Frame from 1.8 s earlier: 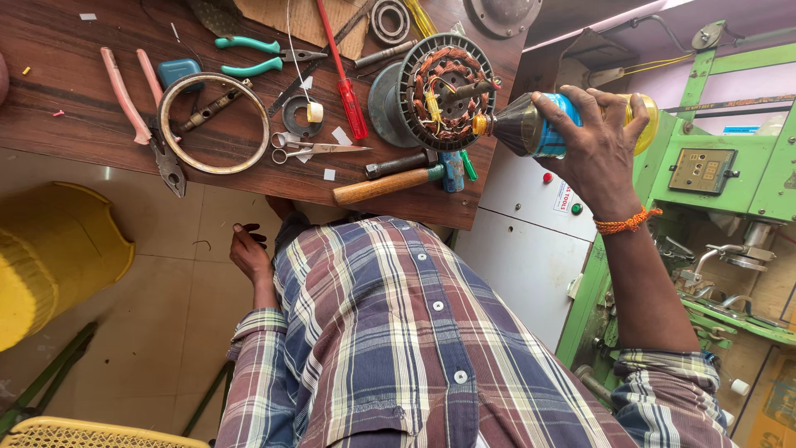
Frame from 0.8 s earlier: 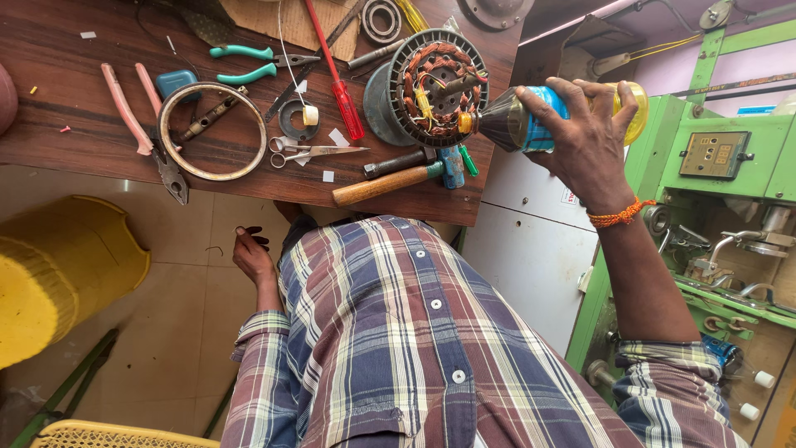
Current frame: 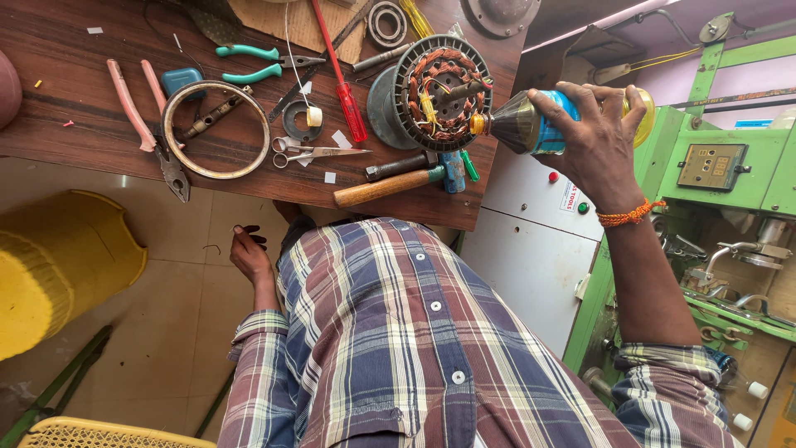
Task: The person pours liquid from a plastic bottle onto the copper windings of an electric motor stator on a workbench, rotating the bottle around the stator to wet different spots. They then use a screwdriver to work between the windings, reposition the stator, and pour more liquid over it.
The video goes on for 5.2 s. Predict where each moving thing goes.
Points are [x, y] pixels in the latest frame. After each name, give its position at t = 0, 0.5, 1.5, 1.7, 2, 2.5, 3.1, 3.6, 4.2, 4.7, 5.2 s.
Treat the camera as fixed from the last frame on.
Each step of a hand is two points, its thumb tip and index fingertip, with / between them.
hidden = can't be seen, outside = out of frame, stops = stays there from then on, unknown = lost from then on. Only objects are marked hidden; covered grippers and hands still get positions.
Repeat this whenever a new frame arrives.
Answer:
plastic bottle with blue label and orange cap: [557, 121] [566, 106] [551, 134] [557, 127] [563, 113] [562, 103] [562, 80] [562, 91] [567, 80] [562, 56] [565, 62]
left hand: [229, 217]/[256, 221] [233, 217]/[259, 220] [238, 213]/[260, 218] [236, 210]/[264, 216] [240, 214]/[269, 218] [243, 219]/[270, 221] [247, 217]/[274, 218] [249, 220]/[274, 221] [246, 217]/[272, 217] [241, 222]/[267, 220] [243, 222]/[270, 220]
right hand: [535, 157]/[533, 100] [542, 142]/[545, 84] [526, 167]/[532, 109] [530, 157]/[544, 103] [534, 145]/[549, 90] [537, 137]/[546, 82] [544, 123]/[545, 59] [546, 131]/[542, 71] [554, 121]/[542, 64] [557, 103]/[537, 42] [549, 104]/[542, 43]

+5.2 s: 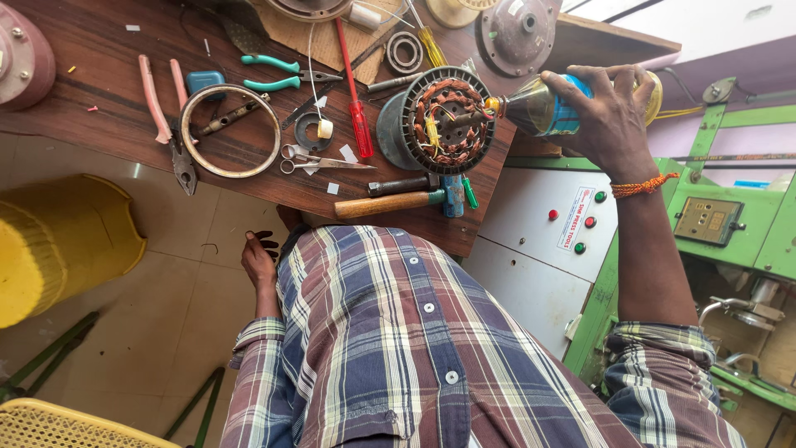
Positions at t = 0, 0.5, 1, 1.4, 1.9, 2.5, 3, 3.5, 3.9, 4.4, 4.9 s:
plastic bottle with blue label and orange cap: [566, 103] [566, 126] [566, 115] [565, 104] [560, 116] [534, 158] [528, 182] [524, 163] [519, 161] [513, 162] [525, 153]
motor stator with copper windings: [446, 121] [446, 121] [446, 121] [446, 121] [446, 121] [446, 121] [446, 121] [447, 121] [434, 120] [432, 129] [447, 133]
left hand: [242, 222]/[270, 223] [245, 217]/[270, 221] [246, 219]/[272, 222] [245, 219]/[271, 221] [245, 219]/[271, 222] [246, 217]/[272, 220] [270, 207]/[279, 202] [490, 140]/[486, 97] [489, 120]/[485, 102] [483, 136]/[494, 102] [342, 148]/[343, 147]
right hand: [549, 141]/[545, 83] [541, 163]/[548, 100] [545, 154]/[545, 92] [548, 144]/[544, 81] [537, 154]/[543, 84] [524, 188]/[530, 123] [514, 200]/[539, 168] [494, 174]/[547, 150] [490, 176]/[541, 146] [486, 175]/[533, 148] [504, 154]/[544, 141]

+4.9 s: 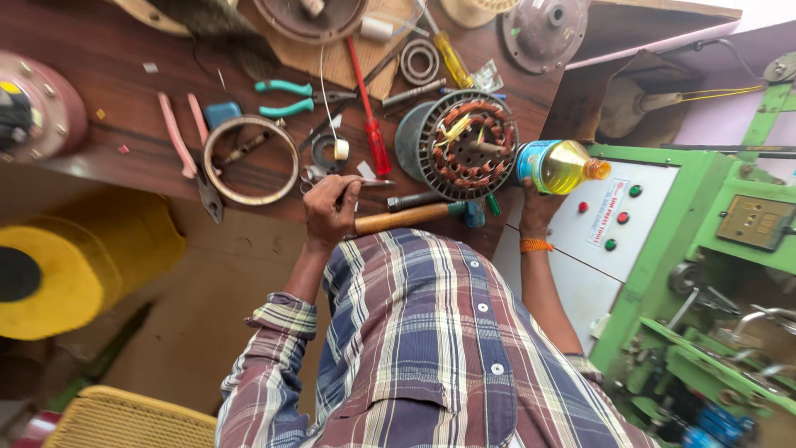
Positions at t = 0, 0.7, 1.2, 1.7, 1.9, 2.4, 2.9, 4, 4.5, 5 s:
plastic bottle with blue label and orange cap: [549, 165] [625, 188] [648, 169] [585, 111] [562, 97] [552, 80] [565, 94] [583, 106] [586, 126] [581, 114]
left hand: [357, 179]/[358, 176] [422, 149]/[423, 128] [423, 92]/[429, 73] [376, 178]/[378, 172] [346, 157]/[358, 157] [310, 165]/[342, 162] [306, 165]/[341, 162] [301, 168]/[340, 161] [290, 173]/[331, 163] [278, 181]/[322, 167]
right hand: [525, 168]/[570, 149] [607, 201]/[672, 188] [602, 188]/[696, 146] [555, 149]/[576, 82] [536, 149]/[527, 76] [558, 97]/[519, 70] [549, 146]/[532, 72] [563, 154]/[550, 75] [571, 165]/[558, 94] [572, 155]/[552, 81]

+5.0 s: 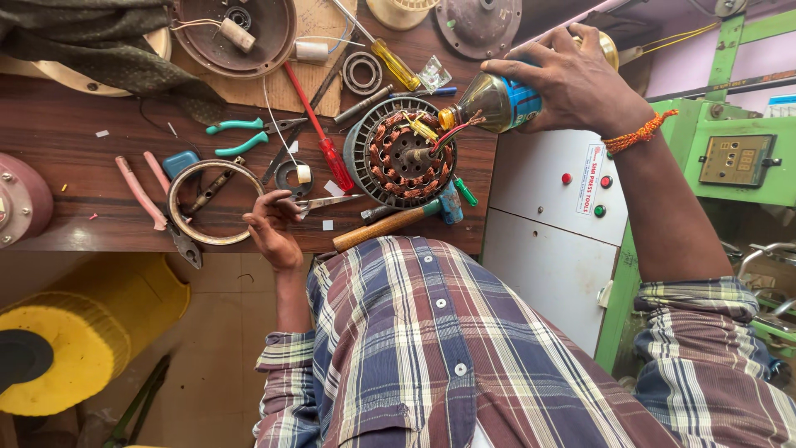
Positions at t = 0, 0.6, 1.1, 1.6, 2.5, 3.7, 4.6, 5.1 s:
plastic bottle with blue label and orange cap: [522, 92] [503, 68] [526, 83] [526, 90] [533, 94] [532, 87] [540, 112] [536, 127]
left hand: [242, 218]/[287, 195] [247, 228]/[291, 201] [254, 225]/[297, 198] [251, 224]/[294, 197] [250, 224]/[293, 197] [255, 225]/[298, 198] [255, 230]/[300, 201] [253, 234]/[298, 205]
right hand: [525, 133]/[486, 66] [508, 96]/[469, 58] [530, 125]/[481, 71] [528, 135]/[480, 74] [539, 135]/[489, 81] [537, 131]/[480, 81] [544, 153]/[493, 97] [541, 170]/[493, 108]

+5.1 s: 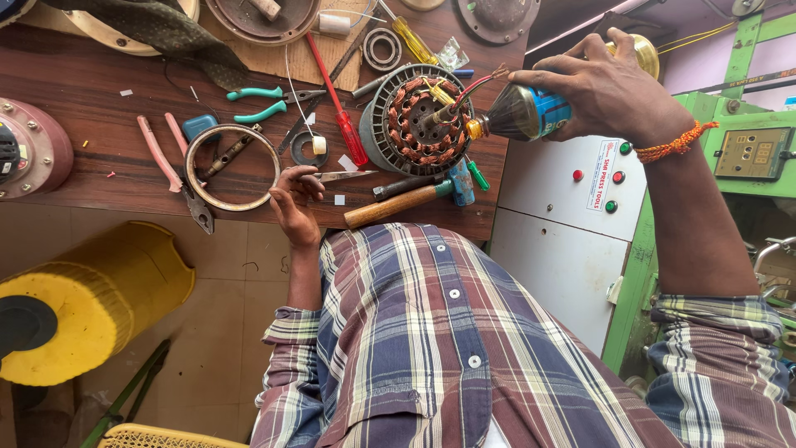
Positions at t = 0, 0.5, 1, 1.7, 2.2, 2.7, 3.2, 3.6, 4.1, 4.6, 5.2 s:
plastic bottle with blue label and orange cap: [555, 100] [556, 87] [553, 85] [554, 94] [552, 79] [553, 85] [554, 82] [544, 97] [521, 150] [546, 159] [530, 125]
motor stator with copper windings: [418, 121] [418, 121] [418, 121] [418, 121] [418, 121] [418, 121] [418, 121] [418, 121] [418, 121] [435, 121] [435, 123]
left hand: [268, 193]/[313, 171] [262, 193]/[307, 172] [261, 191]/[306, 169] [266, 187]/[311, 166] [255, 187]/[300, 164] [253, 188]/[298, 165] [257, 187]/[301, 164] [257, 190]/[300, 166] [284, 160]/[318, 150] [435, 120]/[434, 89] [449, 123]/[448, 100]
right hand: [557, 145]/[512, 79] [557, 129]/[516, 64] [555, 127]/[516, 61] [554, 139]/[514, 72] [556, 124]/[508, 57] [554, 134]/[512, 67] [553, 134]/[511, 64] [542, 138]/[517, 68] [523, 186]/[513, 120] [520, 184]/[569, 143] [500, 154]/[561, 101]

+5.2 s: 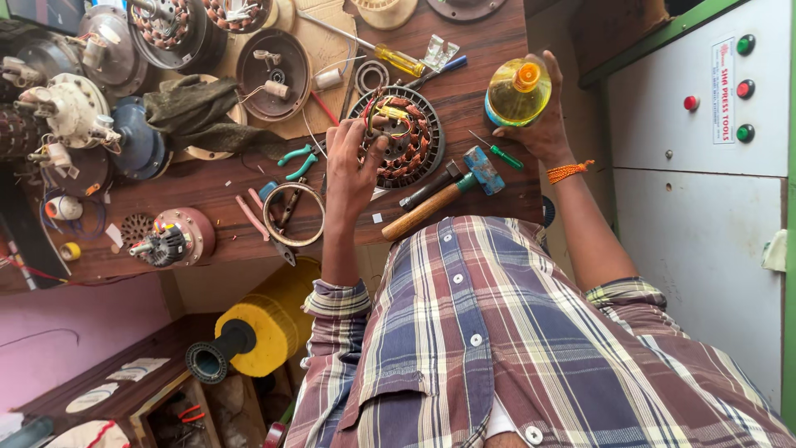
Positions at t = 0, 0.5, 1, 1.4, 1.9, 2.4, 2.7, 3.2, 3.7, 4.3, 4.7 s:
plastic bottle with blue label and orange cap: [516, 95] [502, 112] [506, 73] [508, 79] [503, 85] [490, 116] [519, 119] [538, 99] [526, 72] [451, 45] [432, 47]
left hand: [386, 140]/[380, 120] [386, 152]/[360, 120] [343, 203]/[335, 166] [299, 209]/[296, 168] [286, 216]/[281, 173] [359, 175]/[339, 146] [387, 149]/[370, 108] [396, 145]/[380, 128] [375, 158]/[350, 109] [366, 212]/[369, 212] [313, 218]/[322, 216]
right hand: [490, 136]/[547, 54] [506, 141]/[495, 75] [503, 111]/[471, 65] [513, 121]/[467, 72] [501, 127]/[462, 78] [502, 150]/[468, 87] [503, 166]/[525, 73] [520, 141]/[556, 53] [524, 120]/[529, 24] [461, 88]/[409, 41] [457, 91]/[393, 46]

